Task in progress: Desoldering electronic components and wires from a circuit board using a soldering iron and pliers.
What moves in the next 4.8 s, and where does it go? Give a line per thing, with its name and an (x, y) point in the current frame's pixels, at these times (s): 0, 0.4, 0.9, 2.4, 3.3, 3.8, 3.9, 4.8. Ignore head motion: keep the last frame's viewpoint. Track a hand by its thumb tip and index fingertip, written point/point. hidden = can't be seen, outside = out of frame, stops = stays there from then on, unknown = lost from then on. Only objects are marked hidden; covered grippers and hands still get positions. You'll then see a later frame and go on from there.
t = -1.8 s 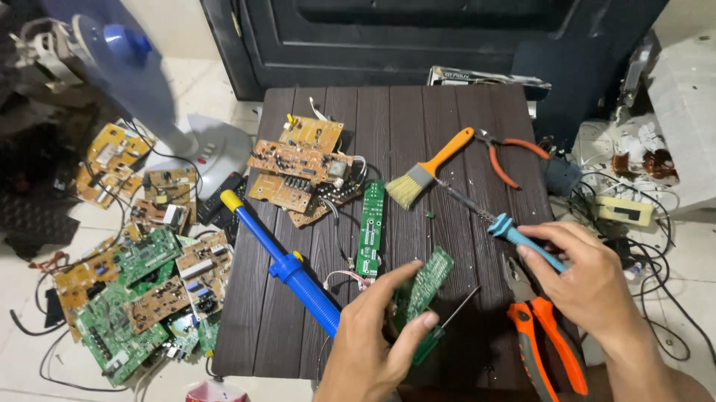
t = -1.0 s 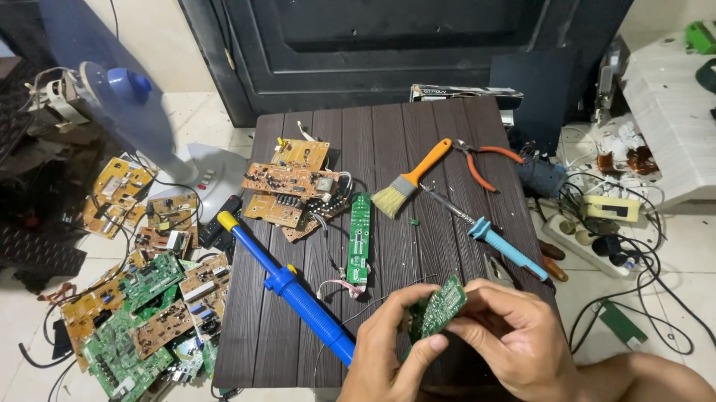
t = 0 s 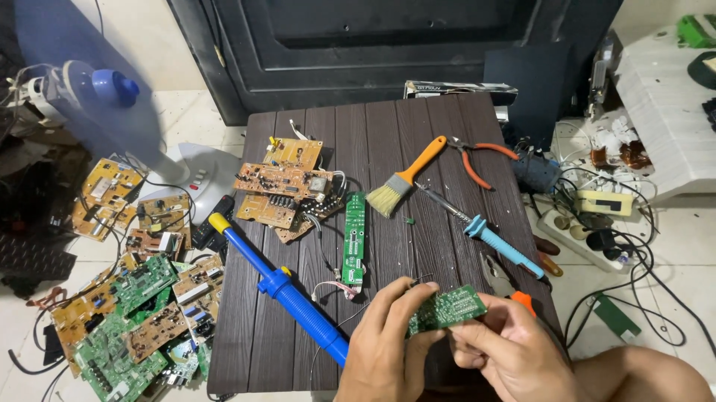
small green circuit board: (445, 310) (439, 305) (441, 310) (440, 306) (449, 329) (451, 333) (450, 333) (425, 328)
left hand: (430, 337)/(431, 289) (436, 330)/(429, 287) (435, 335)/(427, 292) (433, 334)/(429, 292) (451, 358)/(442, 309) (462, 366)/(442, 312) (467, 369)/(441, 312) (437, 348)/(432, 336)
right hand: (458, 327)/(451, 321) (457, 326)/(451, 302) (455, 328)/(449, 299) (452, 323)/(439, 297) (467, 356)/(465, 321) (466, 354)/(462, 338) (465, 350)/(460, 334) (484, 304)/(486, 290)

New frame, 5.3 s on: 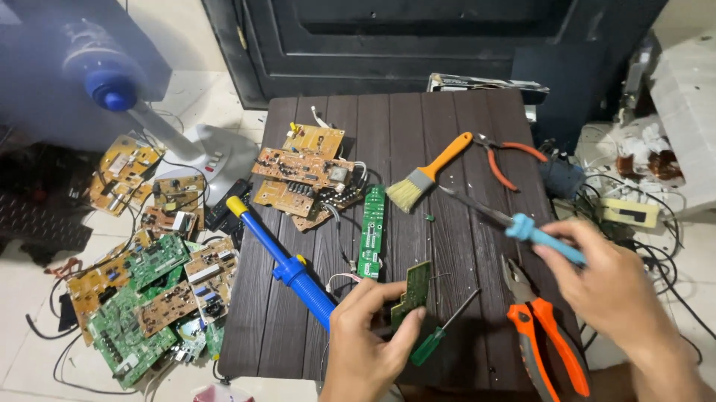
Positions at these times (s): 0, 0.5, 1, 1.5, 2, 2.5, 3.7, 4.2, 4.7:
small green circuit board: (413, 294) (413, 297) (414, 299) (416, 297) (419, 299) (420, 299) (422, 312) (430, 314) (434, 316)
soldering iron with light blue handle: (518, 227) (529, 304) (530, 305) (532, 309) (533, 306) (534, 306) (541, 309) (538, 314) (550, 318)
left hand: (418, 315)/(413, 293) (414, 316)/(409, 289) (416, 317)/(412, 293) (416, 318)/(412, 293) (416, 322)/(413, 296) (417, 323)/(413, 298) (413, 334)/(417, 303) (417, 338)/(419, 311) (416, 340)/(420, 313)
right hand: (545, 258)/(546, 238) (564, 325)/(559, 292) (567, 322)/(560, 289) (567, 324)/(560, 292) (568, 323)/(560, 291) (568, 323)/(561, 291) (575, 324)/(568, 292) (572, 327)/(561, 296) (583, 328)/(570, 299)

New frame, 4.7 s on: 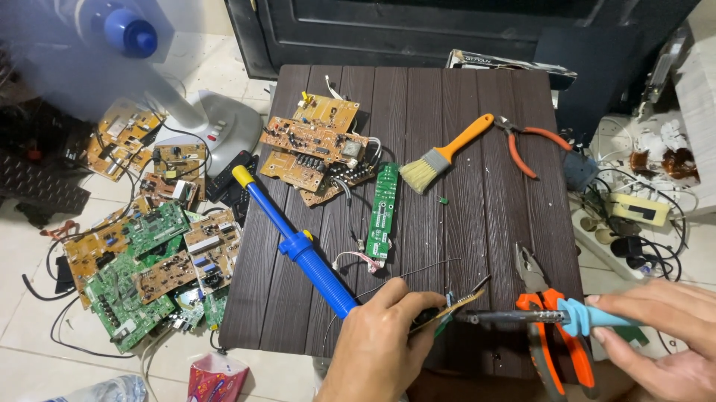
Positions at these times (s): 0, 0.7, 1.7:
small green circuit board: (451, 308) (431, 308) (463, 346)
soldering iron with light blue handle: (571, 317) (577, 244) (564, 235)
left hand: (431, 331)/(437, 305) (440, 334)/(435, 310) (458, 370)/(474, 292)
right hand: (603, 329)/(594, 300) (603, 273)/(609, 250) (491, 360)/(494, 362)

